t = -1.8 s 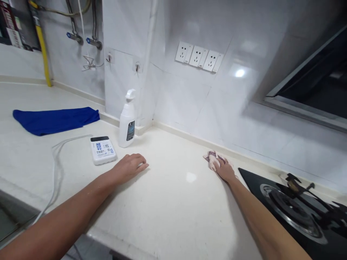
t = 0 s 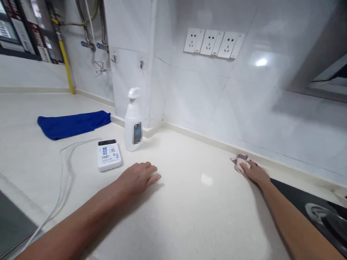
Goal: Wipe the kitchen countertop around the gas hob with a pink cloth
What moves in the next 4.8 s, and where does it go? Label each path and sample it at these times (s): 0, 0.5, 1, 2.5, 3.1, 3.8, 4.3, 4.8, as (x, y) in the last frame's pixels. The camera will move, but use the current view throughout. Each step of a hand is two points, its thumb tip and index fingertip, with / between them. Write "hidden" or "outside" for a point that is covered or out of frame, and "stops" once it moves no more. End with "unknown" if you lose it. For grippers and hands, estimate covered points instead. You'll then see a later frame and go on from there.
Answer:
pink cloth with purple pattern: (242, 163) (151, 158) (82, 203) outside outside outside hidden outside
left hand: (158, 175)/(153, 178) (158, 200)/(159, 193) (99, 217)/(113, 195) unknown
right hand: (241, 162)/(246, 162) (147, 168)/(151, 156) (80, 228)/(81, 196) outside outside outside unknown

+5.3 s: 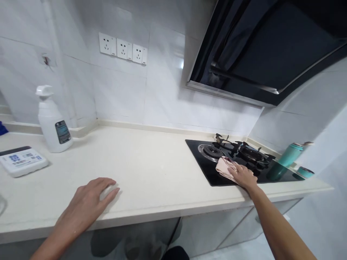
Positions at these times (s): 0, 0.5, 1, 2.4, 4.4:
pink cloth with purple pattern: (228, 169) (199, 169) (180, 172) (183, 178) (67, 194)
left hand: (117, 188)/(115, 185) (117, 191)/(116, 185) (116, 192)/(116, 187) (117, 189)/(117, 181) (86, 193)/(82, 175)
right hand: (230, 166)/(232, 163) (201, 172)/(202, 163) (183, 174)/(182, 164) (180, 189)/(186, 175) unknown

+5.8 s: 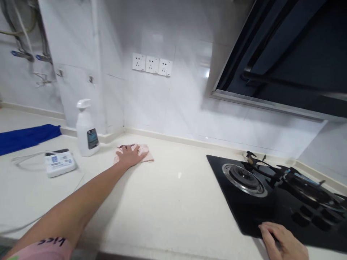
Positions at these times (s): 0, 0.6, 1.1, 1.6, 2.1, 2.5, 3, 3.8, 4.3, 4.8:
pink cloth with purple pattern: (134, 154) (198, 159) (214, 185) (241, 254) (137, 240) (54, 227) (184, 255) (129, 250) (38, 235) (175, 250)
left hand: (147, 151)/(139, 148) (209, 161)/(203, 154) (228, 191)/(220, 174) outside outside/(145, 225) (44, 243)/(62, 210) (187, 258)/(193, 245) outside/(132, 244) (40, 241)/(52, 219) outside/(195, 243)

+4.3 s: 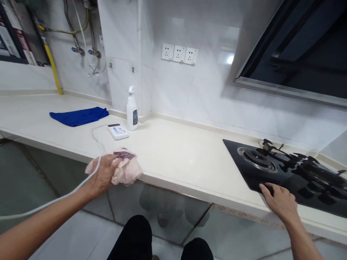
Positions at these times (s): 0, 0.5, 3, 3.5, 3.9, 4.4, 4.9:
pink cloth with purple pattern: (119, 168) (201, 185) hidden hidden hidden (184, 207) (112, 184)
left hand: (121, 170)/(123, 161) (209, 198)/(214, 186) (169, 163)/(168, 159) (173, 164)/(170, 160) (174, 166)/(171, 162) (173, 169)/(173, 164) (172, 170)/(171, 165)
right hand: (263, 186)/(266, 186) (202, 196)/(204, 180) unknown

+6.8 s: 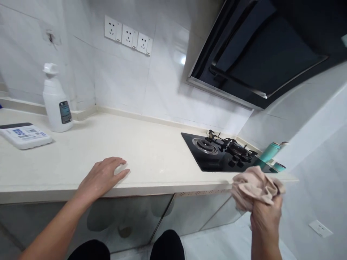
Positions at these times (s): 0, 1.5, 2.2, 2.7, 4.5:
pink cloth with purple pattern: (256, 188) (149, 181) (223, 173) (214, 161) (233, 181)
left hand: (128, 169)/(126, 165) (125, 164)/(123, 156) (127, 170)/(125, 164) stops
right hand: (243, 185)/(253, 177) (149, 179)/(147, 170) (227, 166)/(227, 172) (210, 155)/(210, 153) (237, 185)/(233, 180)

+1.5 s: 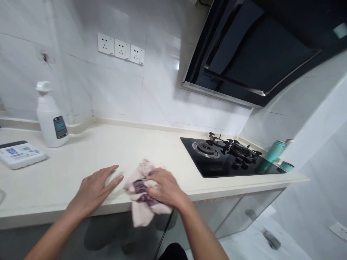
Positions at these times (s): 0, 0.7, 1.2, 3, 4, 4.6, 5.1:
pink cloth with purple pattern: (146, 194) (226, 179) (216, 165) (238, 186) (231, 142) (220, 155) (227, 164)
left hand: (121, 177)/(119, 168) (123, 183)/(122, 176) (124, 184)/(122, 177) (122, 182)/(122, 177) (121, 183)/(121, 177) (118, 180)/(115, 177) (116, 179)/(114, 177)
right hand: (146, 191)/(144, 182) (230, 171)/(231, 177) (211, 160)/(212, 157) (243, 190)/(238, 185) (235, 137)/(236, 136) (215, 154)/(220, 152) unknown

